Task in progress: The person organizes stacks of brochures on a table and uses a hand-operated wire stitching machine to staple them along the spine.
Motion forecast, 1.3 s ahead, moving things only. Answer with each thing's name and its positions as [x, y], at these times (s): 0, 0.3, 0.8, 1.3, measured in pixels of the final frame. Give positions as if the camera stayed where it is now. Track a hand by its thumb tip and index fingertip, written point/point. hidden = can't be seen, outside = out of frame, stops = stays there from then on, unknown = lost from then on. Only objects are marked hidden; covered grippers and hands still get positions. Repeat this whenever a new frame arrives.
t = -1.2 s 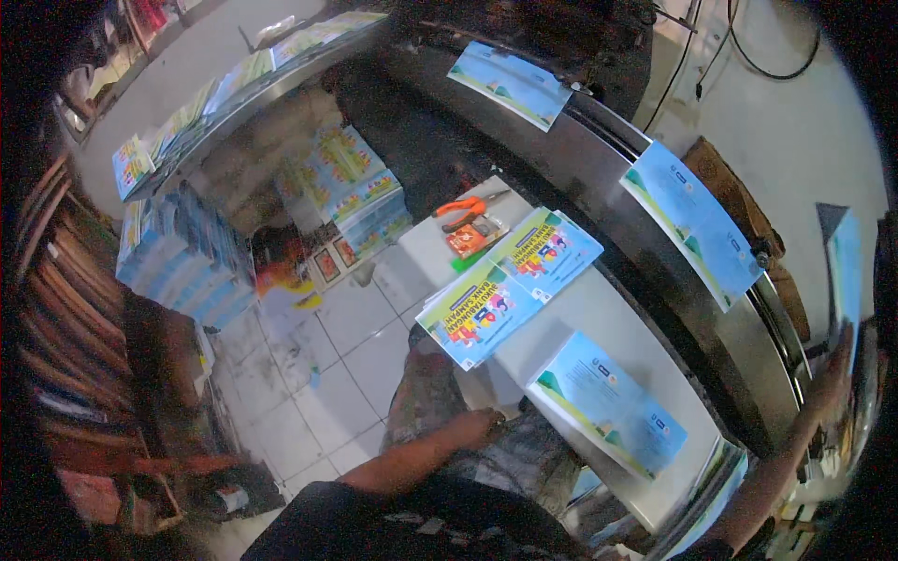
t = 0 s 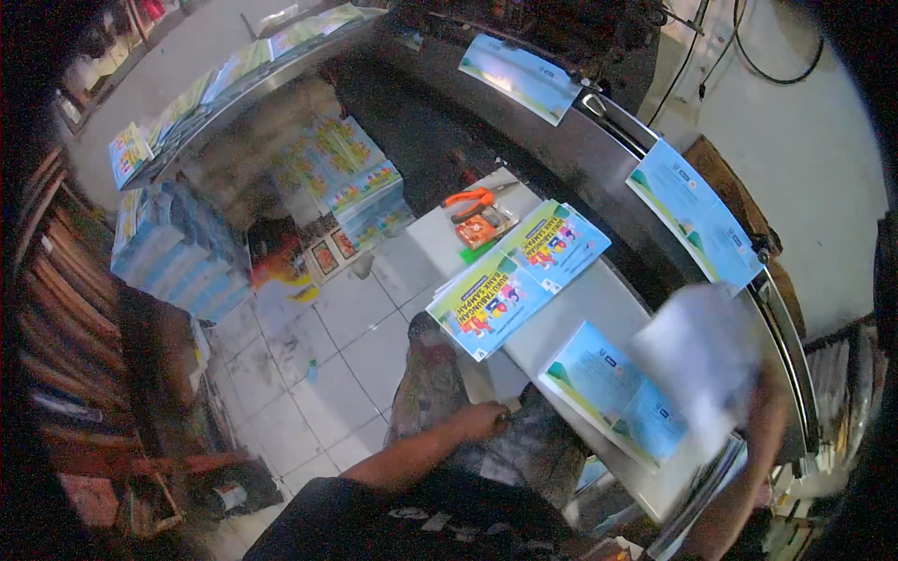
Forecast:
light blue brochure: [699, 359] [809, 305] [775, 350] [775, 350]
right hand: [761, 377]/[764, 361] [814, 356]/[819, 340] [654, 424]/[672, 392] [678, 413]/[674, 403]

